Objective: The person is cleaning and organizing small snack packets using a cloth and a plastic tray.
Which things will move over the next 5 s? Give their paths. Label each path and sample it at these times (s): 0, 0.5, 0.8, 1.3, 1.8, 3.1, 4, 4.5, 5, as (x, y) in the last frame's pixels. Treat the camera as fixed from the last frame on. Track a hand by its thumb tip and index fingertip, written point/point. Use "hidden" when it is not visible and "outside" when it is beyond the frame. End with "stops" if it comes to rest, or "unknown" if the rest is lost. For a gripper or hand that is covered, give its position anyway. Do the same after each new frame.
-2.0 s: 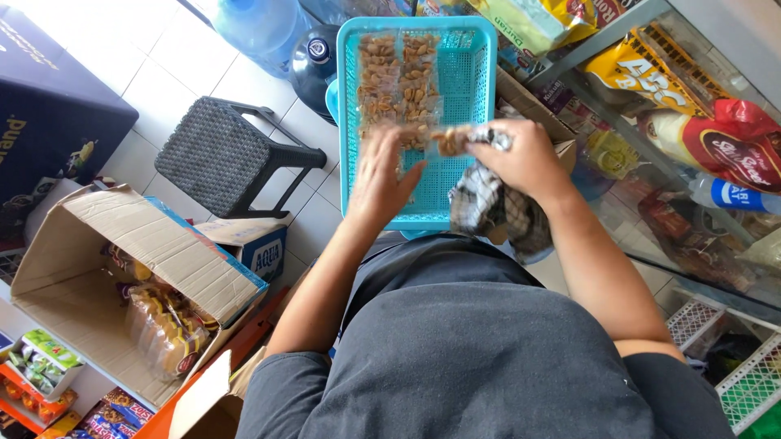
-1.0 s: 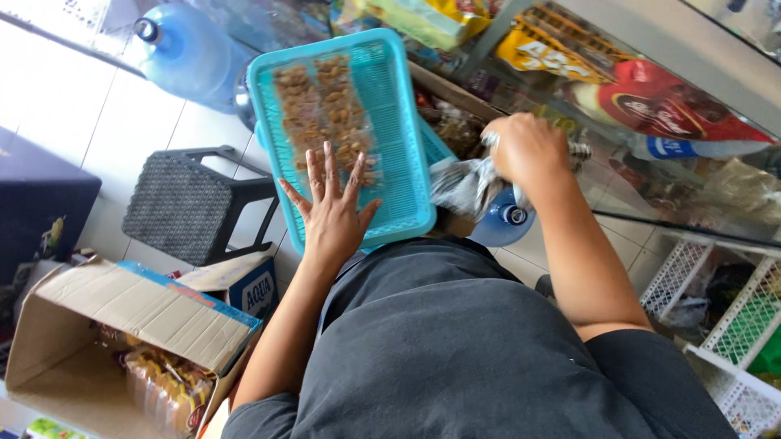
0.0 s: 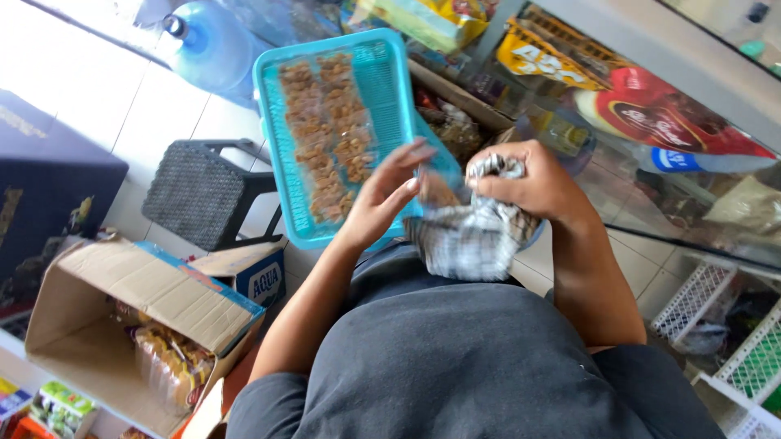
black-and-white checkered cloth: (473, 232) (441, 178) (470, 216) (417, 248) (393, 230) (411, 229) (441, 188) (408, 196) (394, 197)
small clear packet of peanuts: (436, 189) (407, 217) (387, 235) (368, 209) (342, 218) (345, 197) (333, 200) stops
left hand: (420, 182)/(421, 144) (382, 178)/(404, 158) (392, 241)/(402, 229) (379, 229)/(380, 184) (363, 218)/(381, 198) (350, 205)/(336, 175) (344, 209)/(340, 201) (331, 197)/(329, 192) (337, 199)/(337, 197)
right hand: (477, 184)/(471, 174) (414, 209)/(399, 191) (467, 176)/(460, 163) (401, 203)/(401, 205) (379, 210)/(394, 177) (365, 190)/(376, 177) (452, 143)/(434, 146) (375, 177)/(390, 164) (369, 169)/(372, 160)

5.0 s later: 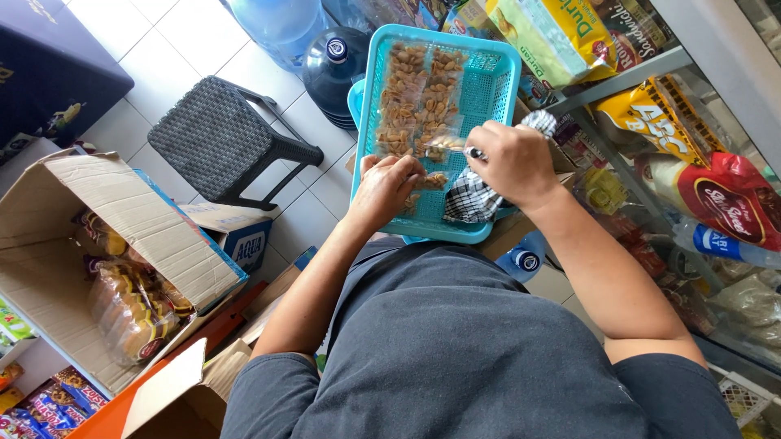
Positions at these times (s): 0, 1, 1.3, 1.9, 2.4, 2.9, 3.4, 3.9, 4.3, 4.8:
black-and-white checkered cloth: (476, 193) (472, 196) (473, 197) (474, 209) (493, 199) (479, 197) (587, 254) (614, 282) (557, 237) (494, 260)
turquoise perforated plastic tray: (436, 130) (436, 130) (436, 130) (436, 130) (436, 130) (436, 130) (436, 130) (436, 130) (436, 130) (401, 122)
small clear packet of peanuts: (437, 148) (428, 144) (433, 142) (433, 142) (433, 142) (433, 142) (433, 142) (433, 142) (433, 142) (413, 133)
small clear packet of peanuts: (432, 180) (432, 180) (432, 180) (432, 180) (430, 178) (453, 163) (453, 163) (453, 163) (453, 163) (410, 169)
left hand: (421, 176)/(420, 174) (421, 176)/(416, 169) (423, 171)/(417, 164) (413, 205)/(412, 177) (397, 209)/(400, 174) (404, 210)/(404, 170) (438, 203)/(451, 167) (437, 175)/(458, 152) (348, 133)/(330, 105) (331, 144)/(353, 139)
right hand: (462, 158)/(467, 150) (450, 168)/(439, 120) (449, 160)/(456, 119) (441, 186)/(467, 144) (444, 183)/(433, 165) (453, 152)/(477, 109) (571, 220)/(583, 161) (622, 237)/(641, 215) (557, 189)/(552, 178) (467, 226)/(468, 223)

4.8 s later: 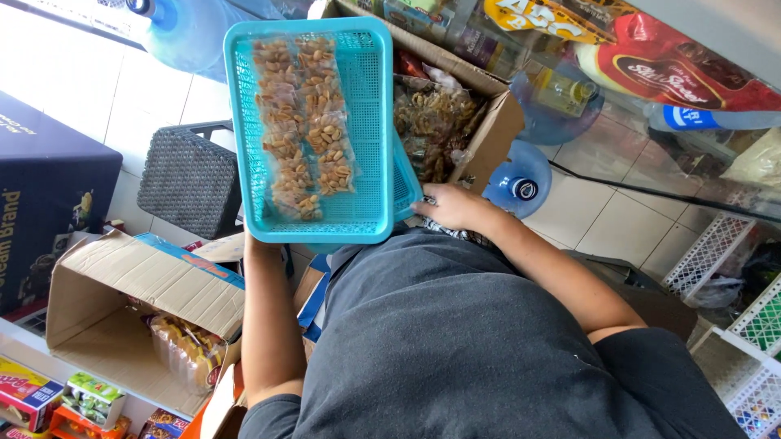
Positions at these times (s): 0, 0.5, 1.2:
black-and-white checkered cloth: (454, 228) (486, 196) (489, 169)
left hand: (258, 181)/(281, 164) (262, 192)/(277, 179) (264, 187)/(277, 172)
right hand: (412, 207)/(418, 201) (464, 169)/(456, 148) (473, 128)/(473, 114)

